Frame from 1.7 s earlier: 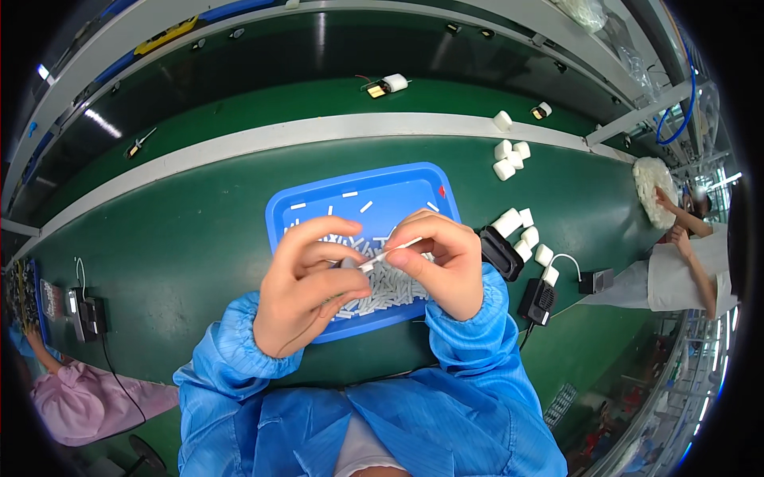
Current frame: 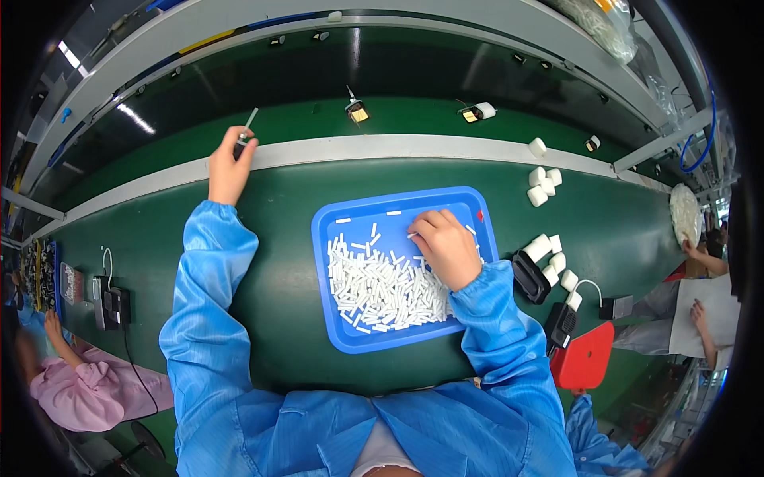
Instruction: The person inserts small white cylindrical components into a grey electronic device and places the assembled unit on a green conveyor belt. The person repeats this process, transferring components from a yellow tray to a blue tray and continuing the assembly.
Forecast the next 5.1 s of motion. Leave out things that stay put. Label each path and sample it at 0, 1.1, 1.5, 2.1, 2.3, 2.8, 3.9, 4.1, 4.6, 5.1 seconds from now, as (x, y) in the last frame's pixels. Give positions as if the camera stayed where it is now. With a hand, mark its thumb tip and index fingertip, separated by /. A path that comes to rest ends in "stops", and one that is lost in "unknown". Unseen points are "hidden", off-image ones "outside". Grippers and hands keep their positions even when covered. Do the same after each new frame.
black and grey electronic device with metal rod: (242, 143) (308, 165) (340, 176) (360, 253) (372, 292) (387, 185) (336, 98) stops
small white tube: (413, 235) (404, 220) (400, 214) (431, 270) (393, 285) (407, 174) hidden hidden hidden hidden
left hand: (249, 140)/(246, 135) (329, 108)/(334, 90) (350, 165)/(350, 147) (375, 303)/(392, 267) (382, 306)/(399, 259) (393, 191)/(388, 168) (309, 162)/(301, 144) (334, 211)/(330, 184) (317, 218)/(320, 197) (322, 220)/(324, 202)
right hand: (423, 239)/(414, 229) (395, 240)/(397, 230) (417, 229)/(409, 216) (434, 277)/(438, 260) (414, 282)/(419, 272) (465, 246)/(471, 211) (423, 282)/(420, 269) (415, 285)/(411, 272) (395, 284)/(396, 275) (401, 289)/(398, 277)

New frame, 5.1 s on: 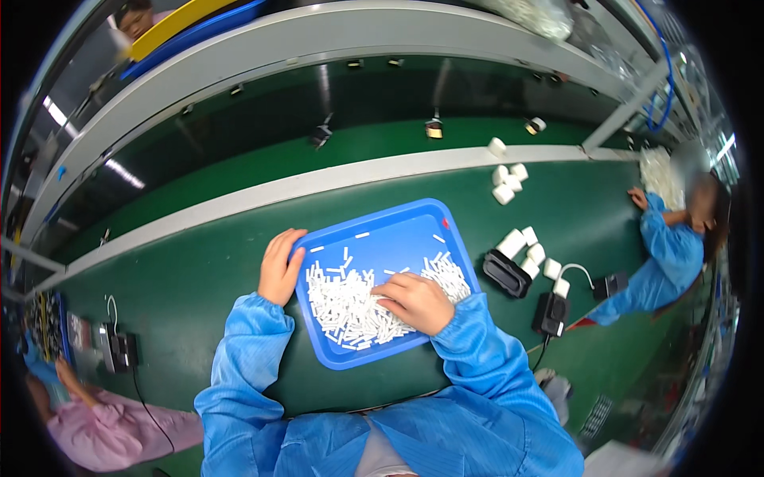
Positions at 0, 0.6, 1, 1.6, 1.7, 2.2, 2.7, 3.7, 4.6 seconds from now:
black and grey electronic device with metal rod: (94, 254) (94, 254) (94, 254) (94, 254) (94, 254) (94, 254) (94, 254) (94, 254) (246, 234)
left hand: (303, 250)/(303, 233) (191, 235)/(156, 206) (51, 268)/(24, 254) (193, 307)/(167, 285) (197, 312)/(172, 290) (194, 317)/(172, 298) (196, 318)/(183, 301) (156, 237)/(146, 235) (247, 240)/(254, 226)
right hand: (383, 304)/(379, 293) (395, 312)/(390, 305) (385, 327)/(377, 320) (386, 326)/(380, 322) (385, 325)/(379, 321) (385, 324)/(379, 320) (385, 324)/(379, 322) (393, 308)/(388, 303) (390, 292)/(384, 282)

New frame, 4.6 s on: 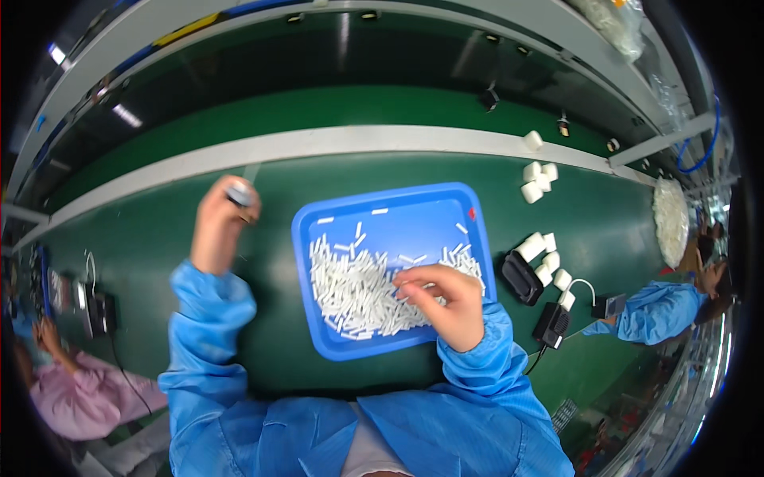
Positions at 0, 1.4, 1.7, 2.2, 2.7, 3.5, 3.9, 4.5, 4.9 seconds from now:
black and grey electronic device with metal rod: (241, 198) (416, 344) (405, 187) (423, 102) stops
black and grey electronic device with metal rod: hidden hidden hidden hidden (199, 347) (252, 274) (284, 323) (279, 342) (335, 322)
small white tube: hidden (408, 323) (397, 180) hidden hidden hidden hidden hidden hidden
left hand: (242, 204)/(252, 187) (409, 344)/(400, 320) (392, 198)/(388, 177) (352, 118)/(344, 84) (295, 265)/(270, 233) (270, 283)/(258, 287) (296, 321)/(270, 309) (284, 345)/(270, 332) (348, 329)/(340, 297)
right hand: (407, 289)/(402, 276) (406, 316)/(408, 311) (444, 282)/(444, 252) (430, 283)/(425, 277) (418, 295)/(412, 290) outside outside (414, 259)/(410, 250) (421, 291)/(416, 273)

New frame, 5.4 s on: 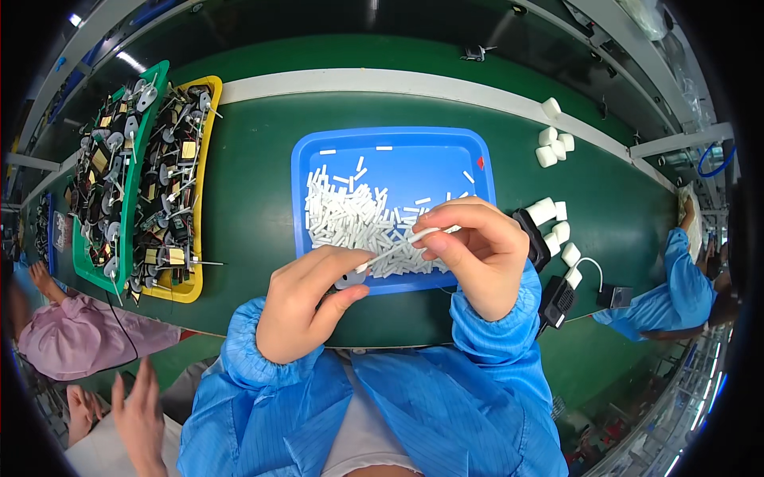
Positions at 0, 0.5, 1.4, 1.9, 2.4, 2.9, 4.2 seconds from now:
black and grey electronic device with metal rod: (351, 277) (352, 291) (465, 137) (507, 76) stops
black and grey electronic device with metal rod: hidden hidden hidden (98, 157) (245, 161) stops
black and grey electronic device with metal rod: hidden hidden hidden hidden (61, 197) (282, 203) (336, 288)
small white tube: (424, 234) (377, 275) hidden hidden hidden hidden hidden
small white tube: hidden hidden hidden hidden hidden (381, 196) (390, 263)
left hand: (364, 289)/(367, 256) (374, 301)/(370, 265) (358, 59)/(348, 32) (115, 156)/(97, 155) (62, 184)/(50, 175) (264, 197)/(265, 186) (361, 290)/(370, 266)
right hand: (426, 244)/(424, 219) (385, 265)/(394, 262) (420, 212)/(414, 207) (407, 220)/(401, 212) (395, 205)/(380, 195) (389, 203)/(383, 195) (398, 259)/(399, 249)

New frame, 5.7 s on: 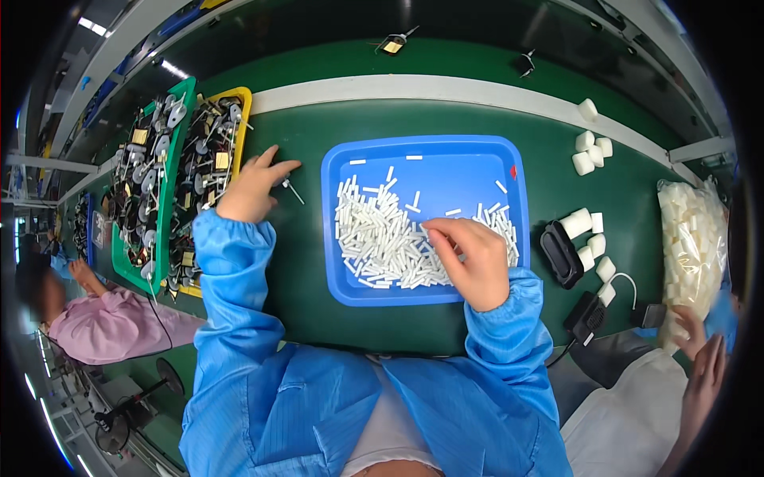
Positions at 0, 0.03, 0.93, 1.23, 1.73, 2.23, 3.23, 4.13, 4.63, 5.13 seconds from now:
black and grey electronic device with metal rod: (281, 178) (280, 183) (329, 301) (339, 296) (344, 277) (338, 295) (356, 311) (331, 48) stops
black and grey electronic device with metal rod: hidden hidden hidden hidden hidden hidden hidden (235, 76) (278, 63) (315, 209)
small white tube: hidden hidden (426, 236) (420, 260) (417, 259) (429, 269) (403, 290) hidden hidden hidden
left hand: (258, 182)/(291, 148) (266, 189)/(293, 156) (369, 286)/(374, 263) (383, 300)/(377, 274) (386, 288)/(381, 267) (382, 296)/(376, 278) (407, 297)/(398, 271) (268, 50)/(264, 40) (278, 68)/(272, 52) (335, 210)/(332, 178)
right hand: (437, 234)/(434, 228) (435, 234)/(433, 228) (426, 243)/(421, 229) (422, 268)/(418, 243) (422, 266)/(422, 246) (433, 274)/(436, 258) (419, 281)/(424, 259) (442, 237)/(438, 229) (433, 225)/(428, 218) (411, 190)/(403, 183)

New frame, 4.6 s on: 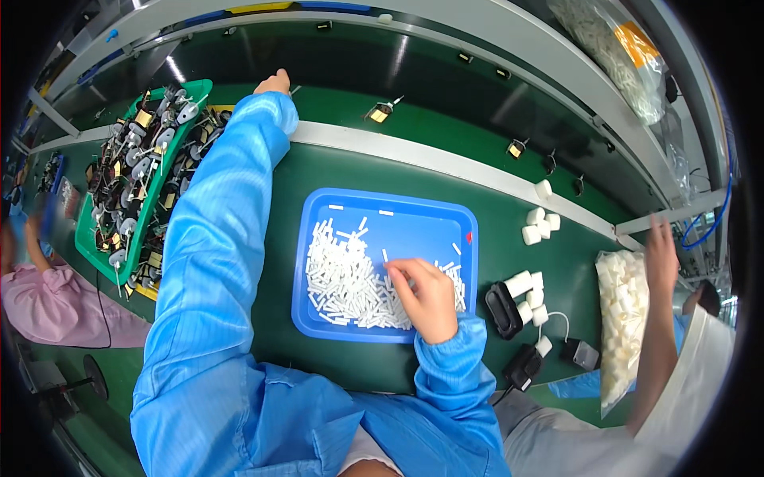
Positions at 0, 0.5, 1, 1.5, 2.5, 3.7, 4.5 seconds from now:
black and grey electronic device with metal rod: (286, 92) (313, 237) (304, 274) (329, 286) (360, 108) (402, 124) (402, 124)
black and grey electronic device with metal rod: hidden hidden hidden hidden hidden (122, 52) (319, 251)
small white tube: hidden hidden hidden (397, 265) (375, 109) hidden hidden
left hand: (284, 97)/(283, 80) (329, 241)/(331, 214) (319, 278)/(323, 263) (344, 296)/(350, 274) (369, 119)/(365, 109) (133, 71)/(117, 58) (332, 265)/(326, 233)
right hand: (398, 272)/(394, 266) (381, 239)/(375, 232) (369, 243)/(369, 235) (399, 270)/(396, 254) (405, 260)/(391, 259) (414, 261)/(415, 261) (405, 266)/(406, 245)

